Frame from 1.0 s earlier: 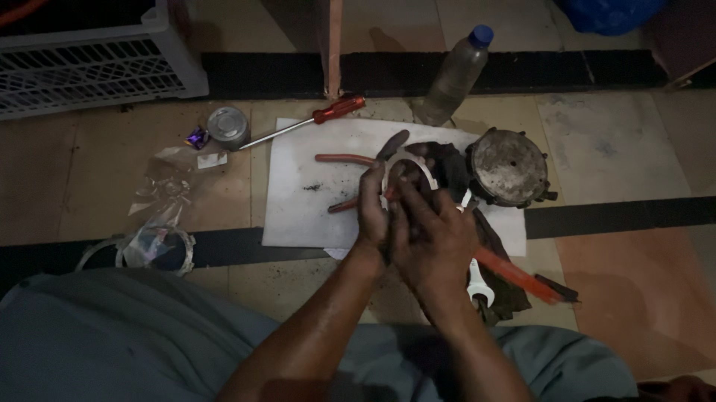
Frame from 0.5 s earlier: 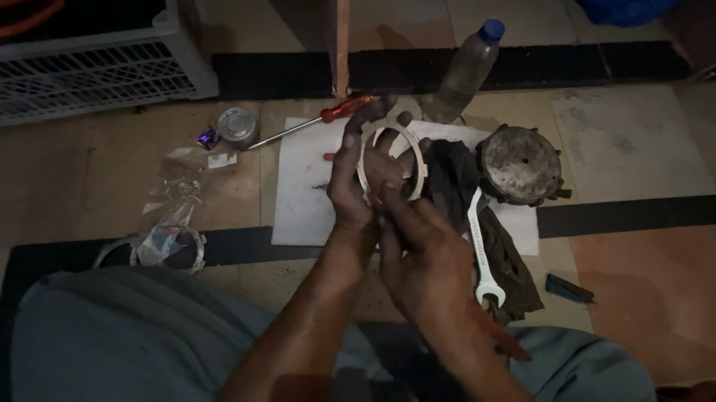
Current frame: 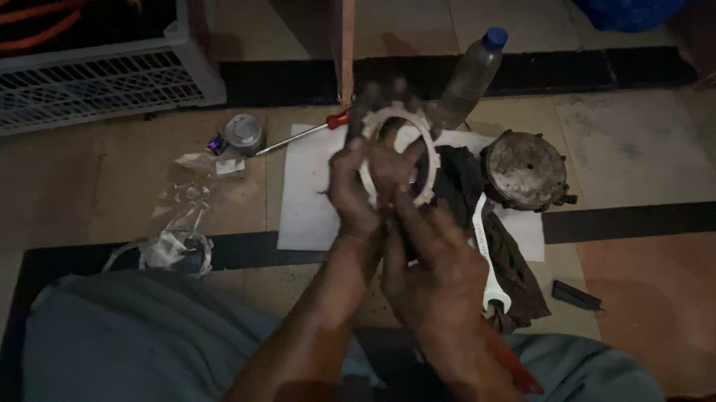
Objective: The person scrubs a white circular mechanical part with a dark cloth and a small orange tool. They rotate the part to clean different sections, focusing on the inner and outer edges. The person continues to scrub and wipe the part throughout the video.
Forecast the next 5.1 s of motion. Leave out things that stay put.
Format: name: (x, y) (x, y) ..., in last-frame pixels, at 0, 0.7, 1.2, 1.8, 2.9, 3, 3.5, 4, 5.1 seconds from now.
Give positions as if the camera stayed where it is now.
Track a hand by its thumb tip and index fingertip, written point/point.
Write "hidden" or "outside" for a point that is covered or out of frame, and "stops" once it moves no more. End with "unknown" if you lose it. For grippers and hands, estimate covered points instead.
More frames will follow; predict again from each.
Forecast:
white toothed clutch ring: (398, 156) (404, 158) (412, 162) (409, 162) (413, 164) (419, 164) (430, 183) (432, 190) (430, 182)
orange hacksaw blade: (496, 344) (487, 344) (489, 346) (490, 343) (489, 347) (493, 345) (519, 235) (519, 234) (514, 256)
left hand: (360, 147)/(385, 90) (366, 147)/(386, 76) (364, 141)/(396, 88) (364, 142)/(392, 82) (372, 139)/(405, 103) (374, 148)/(400, 94) (384, 143)/(433, 133) (399, 147)/(454, 140) (397, 147)/(442, 135)
right hand: (391, 230)/(397, 187) (386, 226)/(398, 194) (388, 224)/(400, 197) (387, 226)/(399, 200) (393, 224)/(403, 201) (395, 221)/(405, 200) (418, 208)/(418, 181) (411, 209)/(412, 185) (410, 207)/(415, 184)

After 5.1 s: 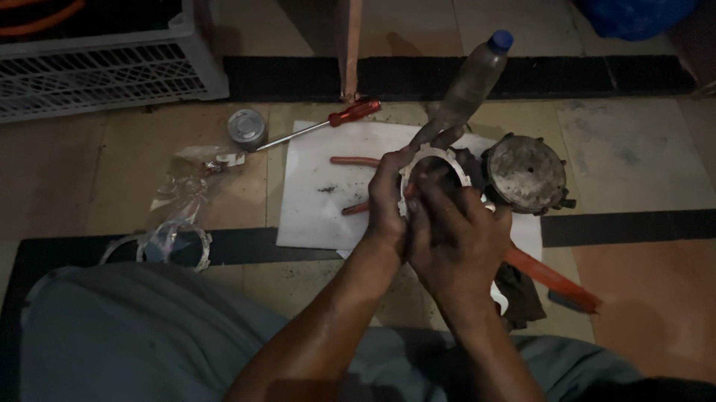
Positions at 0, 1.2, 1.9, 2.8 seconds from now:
orange hacksaw blade: (517, 258) (513, 256) (504, 279) (515, 255)
left hand: (403, 146)/(447, 136) (395, 148)/(426, 119) (390, 148)/(415, 113) (398, 151)/(444, 127)

